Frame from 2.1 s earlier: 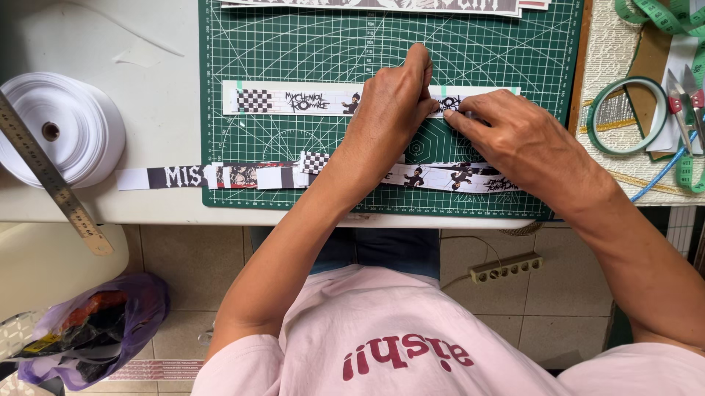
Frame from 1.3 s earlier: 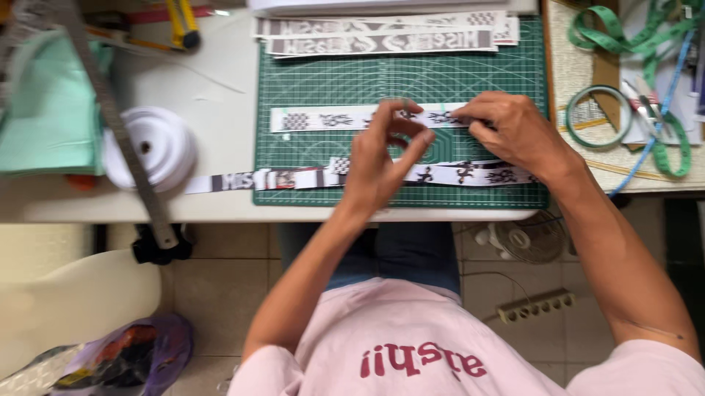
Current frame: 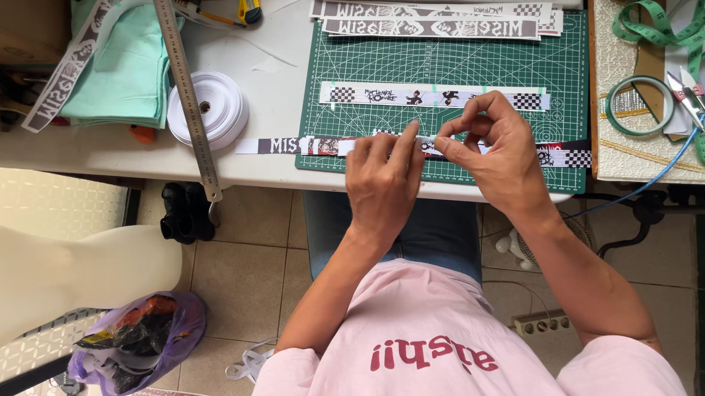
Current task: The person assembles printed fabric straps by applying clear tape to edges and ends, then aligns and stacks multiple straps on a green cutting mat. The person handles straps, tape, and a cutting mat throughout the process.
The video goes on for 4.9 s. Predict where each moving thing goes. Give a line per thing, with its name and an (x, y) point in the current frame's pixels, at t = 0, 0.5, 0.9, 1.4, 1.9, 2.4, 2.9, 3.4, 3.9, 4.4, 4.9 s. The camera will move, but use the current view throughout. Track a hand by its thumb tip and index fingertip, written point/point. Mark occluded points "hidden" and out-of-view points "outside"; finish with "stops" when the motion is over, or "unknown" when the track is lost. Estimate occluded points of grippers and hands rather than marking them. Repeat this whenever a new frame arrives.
small piece of clear green tape: (428, 141) (433, 140) (429, 148) (446, 71) (386, 75) (380, 74) (381, 85) (382, 90) (382, 94) (383, 95) (377, 89)
left hand: (418, 145)/(415, 122) (428, 150)/(422, 139) (418, 152)/(413, 149) (353, 134)/(361, 120) (359, 107)/(382, 103) (358, 105)/(379, 99) (408, 124)/(378, 101) (412, 129)/(382, 106) (413, 131)/(382, 107) (409, 126)/(383, 98) (414, 128)/(378, 102)
right hand: (438, 142)/(461, 123) (444, 144)/(466, 126) (440, 146)/(454, 121) (457, 76)/(459, 70) (392, 76)/(389, 69) (385, 74)/(389, 62) (383, 82)/(384, 71) (383, 86)/(382, 75) (384, 89)/(382, 77) (383, 90)/(381, 79) (381, 88)/(378, 73)

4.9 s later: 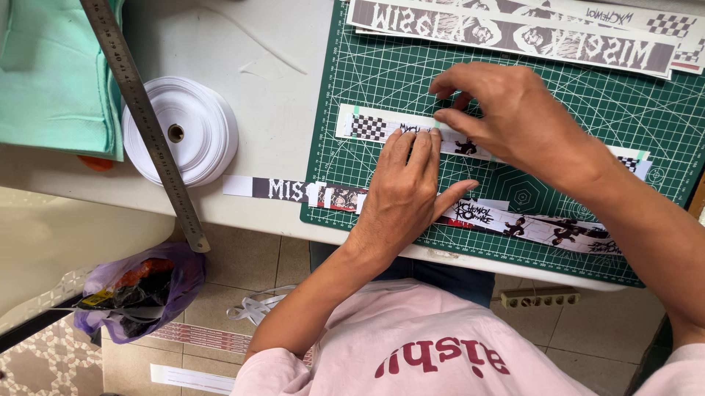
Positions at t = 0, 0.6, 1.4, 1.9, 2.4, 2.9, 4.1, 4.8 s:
small piece of clear green tape: (434, 123) hidden hidden (445, 113) stops
left hand: (474, 187)/(430, 135) (473, 189)/(430, 136) (474, 186)/(431, 135) (477, 188)/(431, 135) (480, 188)/(434, 134) (486, 197)/(432, 132) (321, 150)/(312, 126) (307, 153)/(283, 120)
right hand: (439, 117)/(437, 89) (438, 125)/(449, 103) (437, 124)/(454, 98) (453, 105)/(446, 78) (470, 143)/(443, 124) (472, 133)/(447, 121) (676, 247)/(684, 227) outside

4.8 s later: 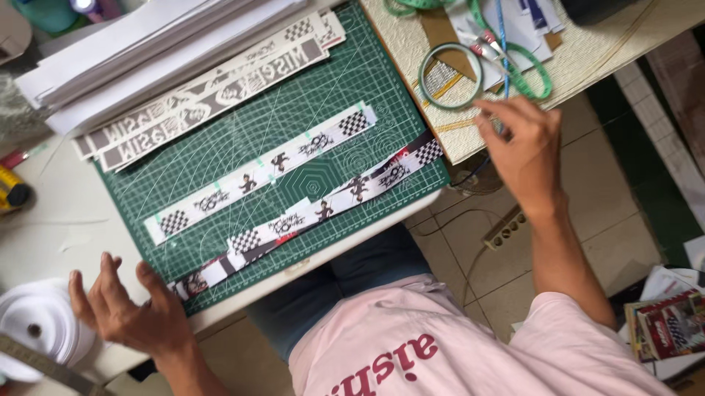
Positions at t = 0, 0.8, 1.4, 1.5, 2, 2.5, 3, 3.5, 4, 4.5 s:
green tape roll: (451, 76) (390, 136) (345, 225) (337, 223) (344, 220) (338, 213) (353, 208) (360, 197) (359, 204) (368, 230)
left hand: (137, 270)/(112, 260) (317, 299)/(276, 274) (409, 339)/(317, 264) (397, 313)/(300, 259) (388, 283)/(321, 272) (387, 270)/(328, 266) (391, 264)/(339, 232) (393, 246)/(346, 188) (390, 249)/(350, 171) (399, 269)/(366, 182)
right hand: (473, 120)/(476, 103) (434, 221)/(433, 212) (397, 306)/(390, 298) (403, 304)/(392, 281) (385, 292)/(382, 270) (387, 280)/(392, 266) (382, 243)/(393, 233) (362, 189)/(373, 179) (355, 178)/(365, 167) (372, 192)/(376, 182)

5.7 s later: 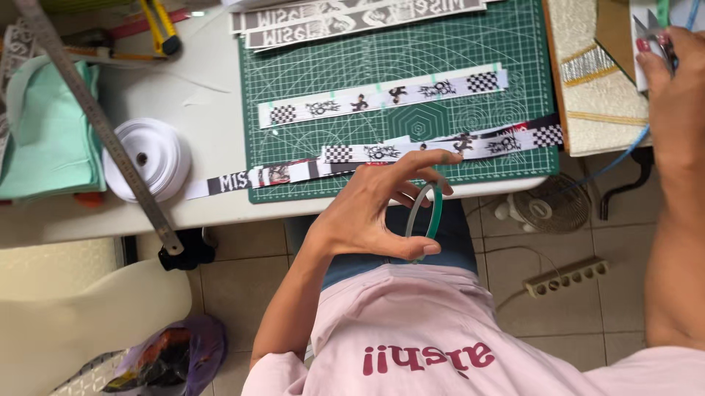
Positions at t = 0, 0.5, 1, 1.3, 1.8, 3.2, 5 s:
green tape roll: (424, 218) (409, 222) (417, 220) (421, 224) (424, 225) (424, 224) (616, 78)
red-handled thread snips: (657, 42) (580, 105) (484, 184) (472, 184) (462, 187) (459, 186) hidden
left hand: (434, 251)/(451, 157) (420, 246)/(435, 151) (427, 250)/(440, 154) (432, 254)/(447, 158) (435, 258)/(452, 160) (436, 258)/(452, 161) (369, 176)/(328, 141)
right hand: (647, 69)/(668, 47) (675, 70)/(683, 48) (508, 175)/(469, 195) (489, 183)/(462, 186) (472, 187)/(453, 183) (470, 186)/(453, 184) (635, 72)/(647, 53)

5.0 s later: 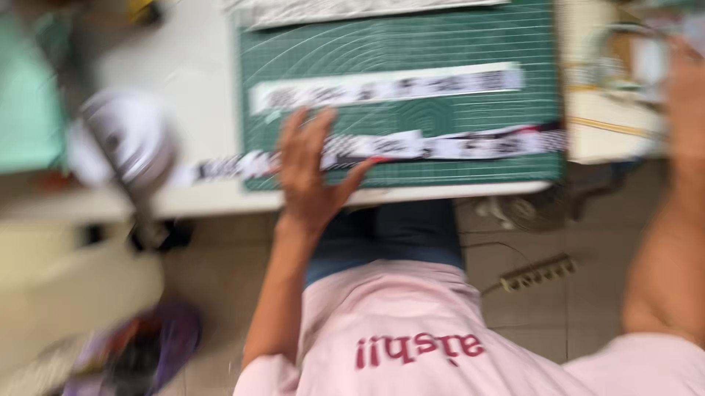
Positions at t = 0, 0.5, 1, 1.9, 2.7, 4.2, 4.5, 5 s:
green tape roll: (628, 64) (603, 67) (603, 67) (603, 67) (603, 67) hidden hidden hidden
small piece of clear green tape: hidden (369, 145) (379, 151) (383, 165) (382, 84) (334, 83) stops
left hand: (367, 159)/(326, 119) (399, 189)/(363, 145) (398, 188)/(364, 148) (375, 173)/(371, 159) (313, 138)/(330, 127) (306, 124)/(340, 106) stops
right hand: (645, 58)/(659, 38) (425, 158)/(424, 136) (394, 159)/(412, 145) (396, 167)/(417, 150) (387, 86)/(387, 74) (335, 83)/(335, 74) stops

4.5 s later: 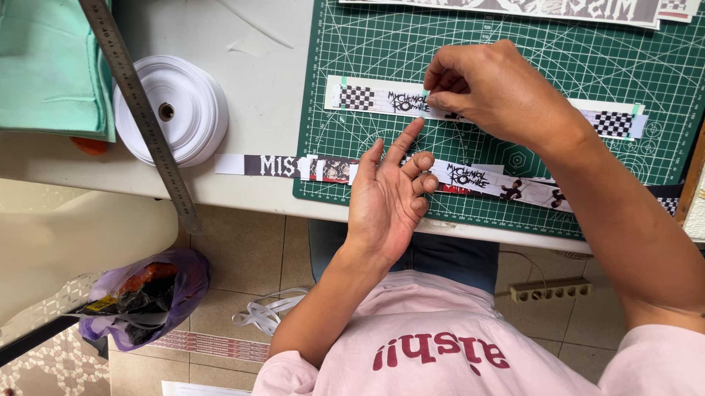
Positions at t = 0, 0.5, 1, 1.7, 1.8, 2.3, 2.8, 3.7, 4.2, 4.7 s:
left hand: (382, 140)/(425, 121) (381, 142)/(422, 122) (380, 143)/(425, 122) (384, 156)/(425, 137) (375, 136)/(412, 121) (413, 102)/(412, 95) stops
right hand: (429, 97)/(431, 85) (426, 96)/(429, 80) (424, 101)/(430, 79) (419, 105)/(429, 82) stops

